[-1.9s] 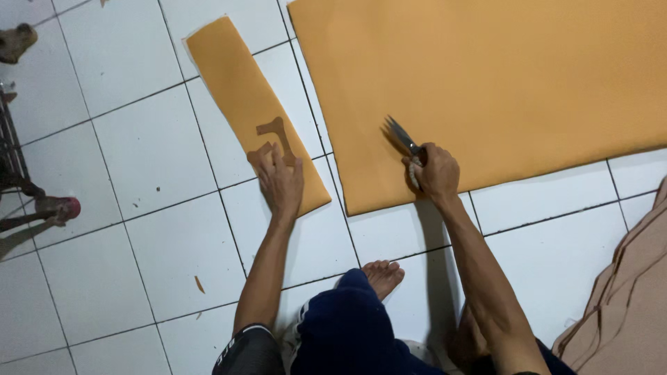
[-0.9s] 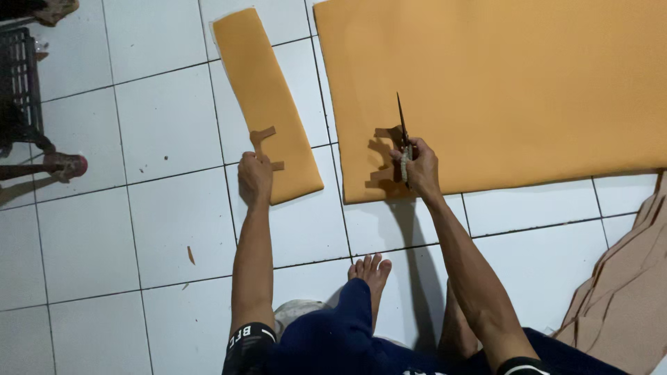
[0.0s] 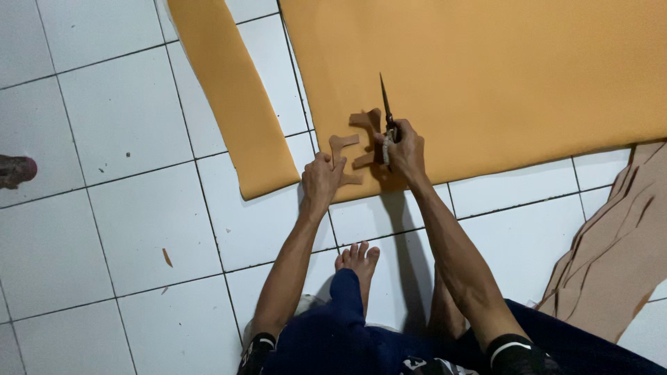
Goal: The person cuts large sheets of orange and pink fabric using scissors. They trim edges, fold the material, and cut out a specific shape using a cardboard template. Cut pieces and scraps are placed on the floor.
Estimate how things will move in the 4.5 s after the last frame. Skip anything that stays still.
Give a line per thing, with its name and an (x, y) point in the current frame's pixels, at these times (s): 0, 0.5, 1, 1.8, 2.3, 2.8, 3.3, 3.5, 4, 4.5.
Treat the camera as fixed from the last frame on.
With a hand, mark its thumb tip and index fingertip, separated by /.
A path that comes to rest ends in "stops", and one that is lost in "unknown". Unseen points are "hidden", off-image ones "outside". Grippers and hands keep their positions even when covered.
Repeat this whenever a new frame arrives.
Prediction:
large metal scissors: (389, 123) (374, 146) (369, 147) (367, 154) (409, 180) (406, 244) (403, 231) (399, 217) stops
large orange fabric sheet: (474, 83) (474, 83) (474, 83) (474, 83) (473, 97) (477, 102) (466, 111) stops
left hand: (346, 156)/(331, 157) (340, 160)/(326, 157) (336, 161)/(323, 158) (337, 171)/(320, 165) (340, 192)/(340, 197) (377, 182)/(376, 174) (371, 186)/(369, 177) (372, 186)/(371, 180) stops
right hand: (371, 128)/(387, 121) (370, 155)/(376, 136) (364, 155)/(371, 136) (367, 160)/(368, 142) (395, 182)/(404, 178) (397, 242)/(402, 259) (398, 227)/(396, 246) (396, 213)/(392, 232) (392, 212)/(390, 233) (400, 211)/(393, 233)

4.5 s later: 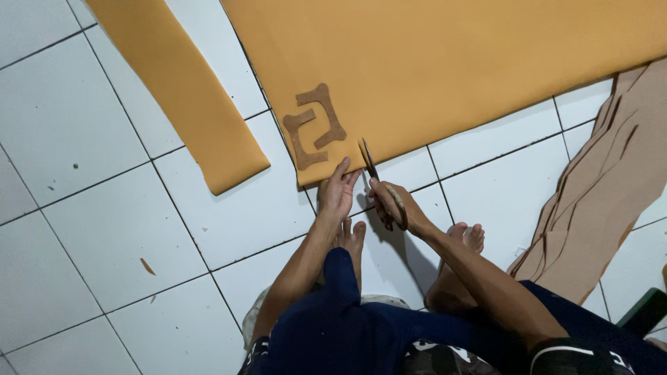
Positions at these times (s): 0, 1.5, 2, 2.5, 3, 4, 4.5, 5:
large metal scissors: (377, 182) (365, 144) (355, 123) (356, 124) (351, 118) (330, 77) (327, 74) (322, 71)
brown U-shaped cardboard template: (297, 144) (299, 150) (297, 153) (296, 160) stops
large orange fabric sheet: (432, 60) (430, 49) (433, 42) (432, 39) (430, 37) (430, 26) (425, 24) (422, 22)
left hand: (346, 159)/(346, 152) (319, 146)/(319, 134) (315, 131)/(317, 120) (303, 109)/(305, 100) (295, 102)/(299, 93) (288, 84)/(291, 74) (279, 70)/(281, 64) (272, 69)/(276, 60)
right hand: (377, 180)/(373, 203) (355, 136)/(366, 165) (341, 111)/(344, 126) (348, 116)/(355, 145) (339, 108)/(335, 113) (312, 65)/(325, 78) (318, 67)/(330, 100) (315, 68)/(329, 100)

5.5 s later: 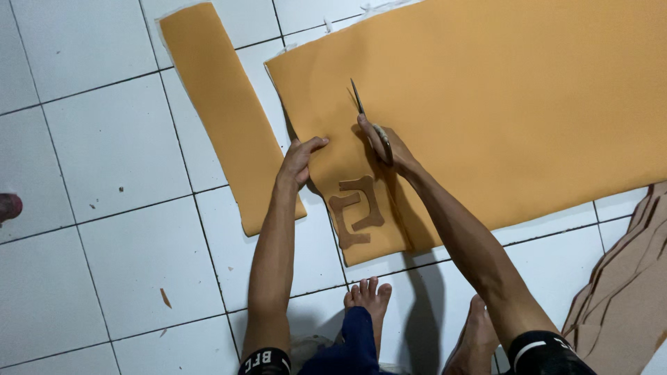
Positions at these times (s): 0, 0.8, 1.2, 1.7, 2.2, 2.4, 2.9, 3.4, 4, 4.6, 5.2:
large metal scissors: (366, 121) (357, 101) (357, 103) (351, 86) (354, 90) (355, 100) (355, 77) (363, 91) (363, 104) (390, 93) (440, 74)
large orange fabric sheet: (474, 112) (472, 109) (473, 110) (467, 112) (474, 112) (480, 111) (517, 119) stops
folded orange fabric strip: hidden hidden hidden hidden hidden hidden (343, 167) (341, 176) (353, 183) (357, 187) (364, 161)
left hand: (328, 136)/(331, 126) (320, 113)/(322, 102) (309, 92)/(309, 80) (309, 100)/(305, 80) (308, 102)/(306, 83) (305, 104)/(308, 89) (314, 113)/(312, 94) (304, 113)/(311, 104) (319, 115)/(316, 88) (312, 111)/(314, 127) (325, 124)/(318, 103)
right hand: (356, 110)/(367, 144) (345, 91)/(351, 125) (349, 94)/(352, 124) (339, 80)/(355, 116) (343, 89)/(358, 120) (347, 90)/(350, 122) (347, 72)/(359, 107) (341, 103)/(348, 107) (339, 126)/(339, 111) (367, 100)/(368, 93) (422, 60)/(419, 63)

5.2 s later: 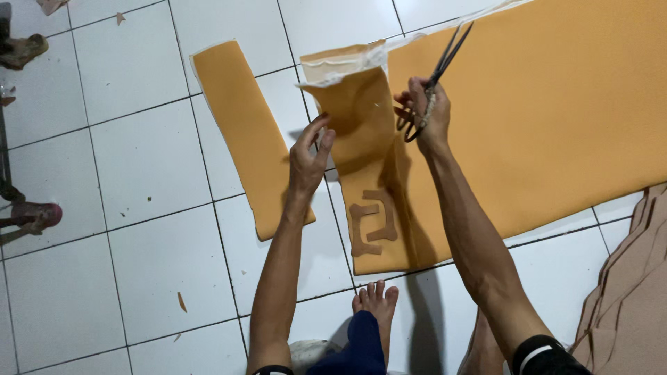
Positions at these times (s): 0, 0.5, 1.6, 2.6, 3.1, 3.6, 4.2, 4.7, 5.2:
large metal scissors: (429, 89) (406, 196) (375, 202) (440, 175) (407, 126) (397, 180) (390, 193) (376, 201) (457, 181)
brown U-shaped cardboard template: (355, 230) (355, 230) (361, 221) (404, 169) (393, 167) (383, 164) (390, 166) stops
brown U-shaped cardboard template: (389, 215) (390, 216) (379, 218) (435, 173) (442, 179) (449, 186) (449, 186) (449, 186) (441, 182)
large orange fabric sheet: (516, 123) (516, 123) (516, 123) (516, 123) (516, 123) (516, 123) (516, 123) (516, 123) (495, 135)
folded orange fabric strip: (367, 167) (363, 161) (363, 161) (365, 167) (345, 208) (259, 60) (244, 136) (250, 146) (246, 147)
left hand: (331, 132)/(326, 117) (350, 235)/(344, 232) (389, 248)/(382, 241) (379, 256)/(380, 232) (327, 252)/(321, 202) (187, 97)/(192, 55) (270, 191)/(269, 188) (268, 203)/(263, 205) (365, 197)/(353, 179)
right hand: (413, 77)/(411, 81) (391, 202)/(405, 196) (362, 209)/(375, 193) (424, 182)/(431, 179) (389, 133)/(394, 134) (382, 183)/(388, 182) (375, 202)/(381, 197) (365, 213)/(371, 202) (452, 188)/(450, 185)

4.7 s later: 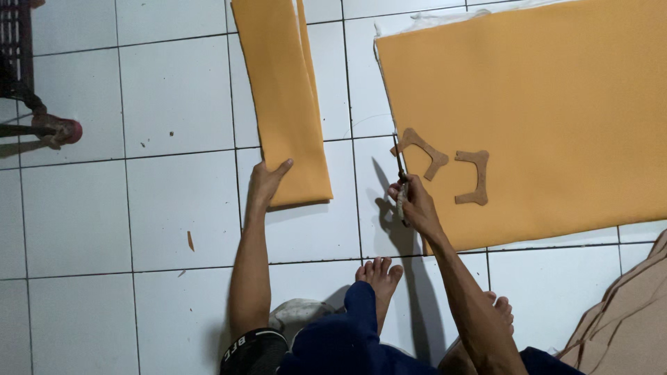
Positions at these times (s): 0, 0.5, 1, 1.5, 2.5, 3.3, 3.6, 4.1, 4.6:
large metal scissors: (402, 179) (493, 174) (482, 178) (435, 145) (427, 143) (400, 162) (402, 165) (403, 168) (434, 197)
brown U-shaped cardboard template: (425, 147) (425, 147) (425, 147) (408, 133) (364, 169) (367, 172) stops
brown U-shaped cardboard template: (482, 177) (475, 172) (469, 166) (438, 134) (417, 167) (405, 143) (408, 146) (407, 147) (414, 163)
large orange fabric sheet: (532, 125) (548, 133) (522, 130) stops
left hand: (293, 161)/(286, 162) (393, 172)/(385, 153) (404, 206)/(407, 176) (411, 126)/(408, 105) (375, 181)/(358, 169) (370, 178)/(358, 163) (370, 176)/(358, 162) (361, 198)/(349, 187) (364, 211)/(353, 212)
right hand: (389, 189)/(396, 180) (487, 180)/(484, 176) (464, 174)/(485, 168) (429, 144)/(444, 130) (409, 147)/(421, 139) (397, 168)/(404, 148) (396, 172)/(406, 153) (397, 177)/(406, 155) (420, 200)/(434, 196)

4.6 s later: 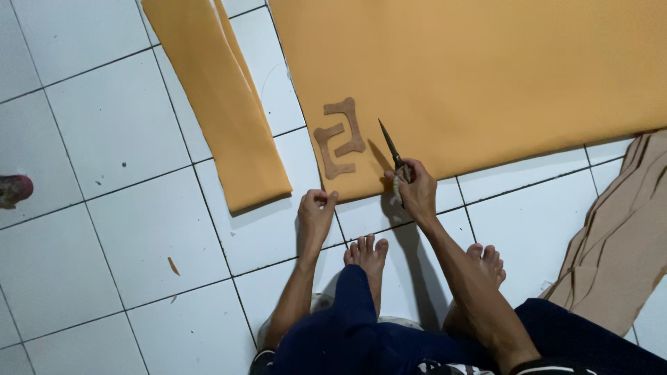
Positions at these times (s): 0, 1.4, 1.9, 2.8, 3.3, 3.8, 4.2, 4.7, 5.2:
large metal scissors: (398, 162) (396, 211) (397, 211) (395, 197) (391, 178) (382, 152) (382, 158) (375, 130) (366, 107)
brown U-shaped cardboard template: (326, 153) (326, 153) (326, 153) (327, 162) (330, 166) stops
large orange fabric sheet: (469, 78) (463, 115) (463, 116) (464, 110) (463, 100) (460, 95) (457, 90) (460, 77) (464, 69)
left hand: (335, 193)/(325, 197) (368, 184)/(369, 178) (368, 186)/(370, 180) (335, 168)/(339, 163) (343, 171)/(344, 162) (343, 164)/(344, 154) (329, 139)/(336, 138) (329, 125)/(334, 123) (327, 108)/(329, 103)
right hand: (384, 169)/(398, 162) (394, 209)/(390, 228) (394, 209)/(395, 232) (395, 190)/(391, 216) (382, 169)/(391, 194) (378, 147)/(380, 175) (378, 150)/(380, 179) (364, 122)/(375, 151) (356, 97)/(362, 130)

